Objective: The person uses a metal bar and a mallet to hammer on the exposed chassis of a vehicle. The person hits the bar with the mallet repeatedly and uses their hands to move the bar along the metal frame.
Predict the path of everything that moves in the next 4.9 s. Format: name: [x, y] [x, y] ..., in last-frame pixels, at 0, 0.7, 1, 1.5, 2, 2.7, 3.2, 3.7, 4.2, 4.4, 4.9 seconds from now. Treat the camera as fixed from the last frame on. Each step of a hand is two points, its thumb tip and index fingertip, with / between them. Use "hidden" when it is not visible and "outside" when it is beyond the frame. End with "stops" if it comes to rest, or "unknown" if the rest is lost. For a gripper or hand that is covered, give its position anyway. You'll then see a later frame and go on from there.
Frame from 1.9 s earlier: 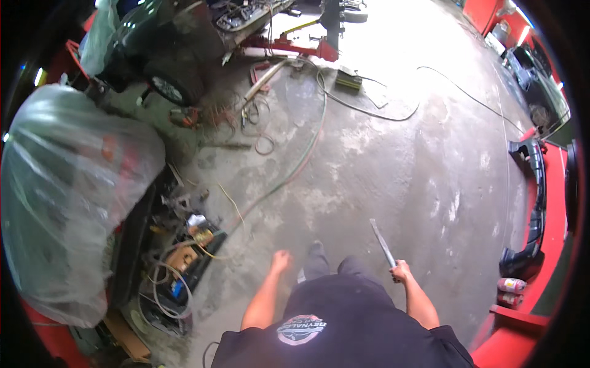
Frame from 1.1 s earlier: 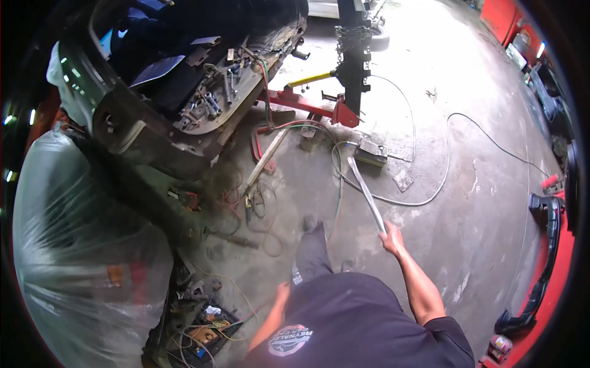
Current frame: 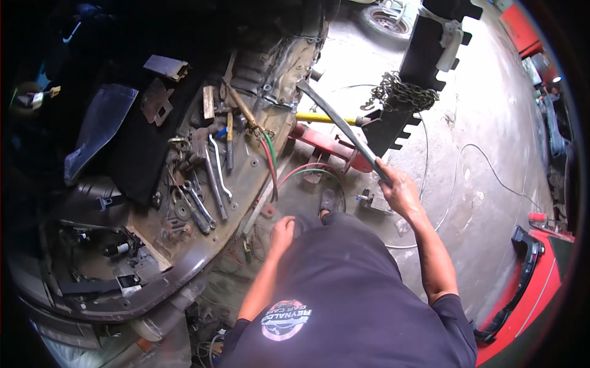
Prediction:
long metal pry bar: [348, 132] [343, 133] [342, 125] [330, 92] [345, 107] [354, 123] [346, 104] [339, 106] [339, 112] [341, 122] [333, 109]
left hand: [292, 221]/[293, 218] [339, 126]/[347, 132] [338, 122]/[344, 126] [323, 94]/[336, 96] [338, 110]/[346, 110] [329, 150]/[333, 154] [334, 100]/[348, 103] [328, 97]/[336, 101] [323, 102]/[331, 107] [329, 112]/[333, 117] [321, 103]/[327, 109]
right hand: [383, 183]/[379, 159] [376, 198]/[373, 168] [374, 195]/[371, 163] [351, 110]/[336, 86] [395, 151]/[387, 125] [404, 162]/[402, 153] [384, 138]/[380, 127] [367, 132]/[361, 128] [362, 139]/[349, 129] [371, 164]/[365, 147] [362, 146]/[362, 125]

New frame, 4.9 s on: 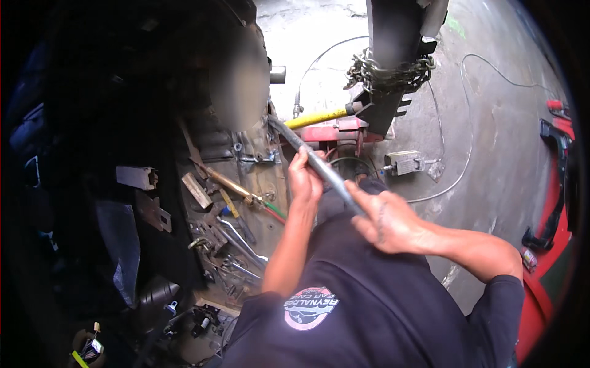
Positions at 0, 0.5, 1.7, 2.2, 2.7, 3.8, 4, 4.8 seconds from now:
long metal pry bar: [316, 163] [302, 184] [304, 161] [313, 168] [324, 161] [330, 153] [332, 150] [336, 146]
left hand: [300, 147]/[310, 148] [285, 144]/[293, 152] [280, 131]/[289, 140] [310, 149]/[313, 155] [313, 138]/[316, 145] [328, 139]/[328, 144] [330, 137]/[330, 142] [333, 132]/[334, 139]
right hand: [362, 221]/[354, 183] [316, 256]/[323, 208] [335, 202]/[321, 172] [350, 227]/[339, 191] [361, 204]/[352, 173] [382, 196]/[374, 170] [386, 193]/[376, 166] [394, 186]/[380, 162]

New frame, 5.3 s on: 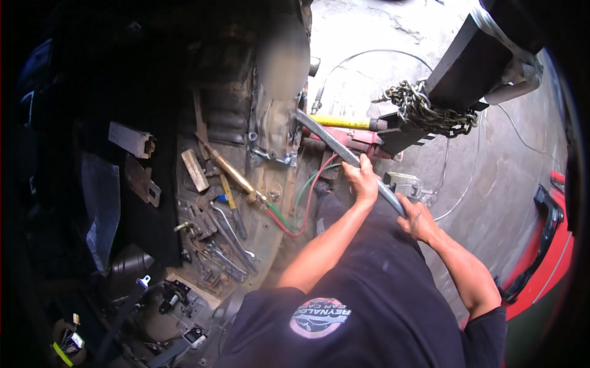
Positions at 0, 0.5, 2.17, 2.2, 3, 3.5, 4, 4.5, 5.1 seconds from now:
long metal pry bar: [358, 164] [346, 172] [334, 168] [334, 168] [326, 172] [319, 176] [318, 174] [322, 176] [324, 171]
left hand: [363, 154]/[358, 159] [353, 163]/[349, 166] [344, 157]/[336, 157] [345, 158]/[336, 158] [340, 168]/[331, 166] [338, 191]/[330, 186] [333, 194]/[327, 190] [343, 190]/[336, 190] [340, 195]/[336, 190]
right hand: [403, 219]/[397, 195] [381, 234]/[384, 219] [353, 232]/[361, 218] [353, 234]/[361, 220] [343, 231]/[350, 218] [331, 234]/[340, 218] [330, 235]/[338, 223] [333, 230]/[341, 207] [341, 232]/[345, 205]

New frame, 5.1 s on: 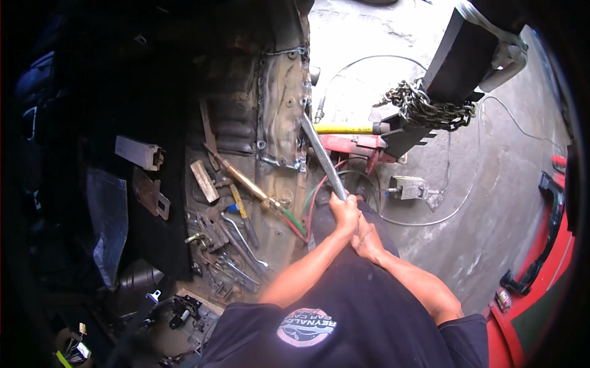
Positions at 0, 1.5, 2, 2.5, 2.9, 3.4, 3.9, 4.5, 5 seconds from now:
long metal pry bar: [333, 174] [332, 181] [334, 183] [344, 188] [352, 192] [359, 200] [362, 210] [366, 214] [371, 216]
left hand: [351, 197]/[347, 192] [355, 201]/[349, 198] [355, 200]/[349, 198] [370, 205]/[363, 206] [370, 201]/[364, 202] [378, 209]/[373, 210] [372, 212]/[368, 212] [373, 217]/[368, 216] [377, 217]/[373, 218]
right hand: [355, 234]/[356, 207] [356, 238]/[358, 210] [353, 240]/[357, 213] [365, 250]/[370, 225] [383, 254]/[385, 240] [399, 258]/[399, 243] [407, 262]/[406, 247] [409, 266]/[408, 248] [410, 266]/[410, 247]

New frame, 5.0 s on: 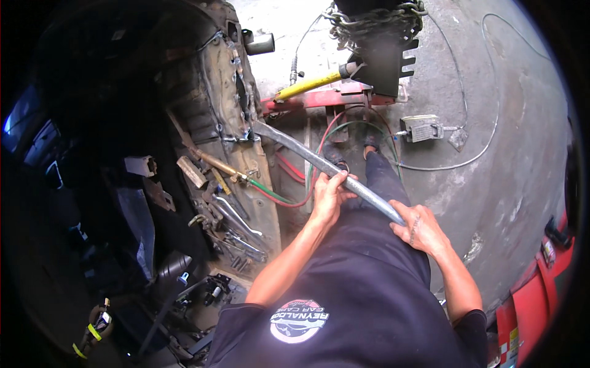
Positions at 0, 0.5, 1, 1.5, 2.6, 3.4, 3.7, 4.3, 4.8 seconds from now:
long metal pry bar: [336, 172] [325, 164] [320, 155] [318, 159] [329, 161] [311, 167] [302, 165] [298, 148] [395, 159]
left hand: [343, 171]/[343, 172] [334, 164]/[335, 164] [331, 156]/[331, 155] [330, 158]/[331, 158] [341, 165]/[340, 164] [325, 175]/[333, 172] [312, 163]/[329, 167] [310, 179]/[322, 168] [276, 192]/[277, 187]
right hand: [396, 226]/[394, 203] [387, 218]/[384, 196] [383, 209]/[384, 183] [378, 214]/[380, 189] [395, 212]/[394, 187] [371, 236]/[375, 212] [369, 235]/[372, 214] [347, 231]/[351, 215] [410, 217]/[414, 215]

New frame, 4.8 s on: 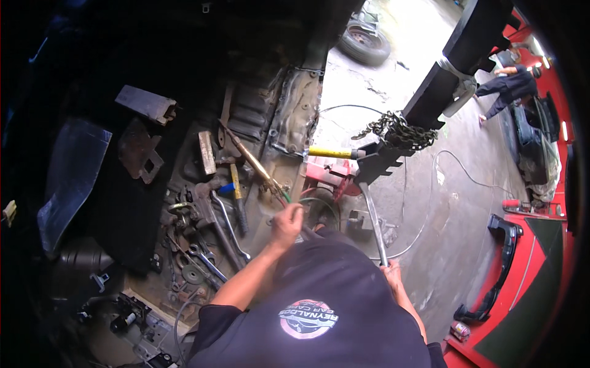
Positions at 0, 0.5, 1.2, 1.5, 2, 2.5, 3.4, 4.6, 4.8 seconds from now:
long metal pry bar: [375, 224] [362, 247] [356, 242] stops
left hand: [304, 212]/[304, 209] [257, 211]/[255, 204] [246, 202]/[243, 191] [245, 203]/[241, 192] [245, 203]/[240, 189] stops
right hand: [380, 267]/[382, 267] [374, 283]/[377, 281] [372, 281]/[374, 282] [374, 279]/[377, 278] [370, 277]/[374, 274] stops

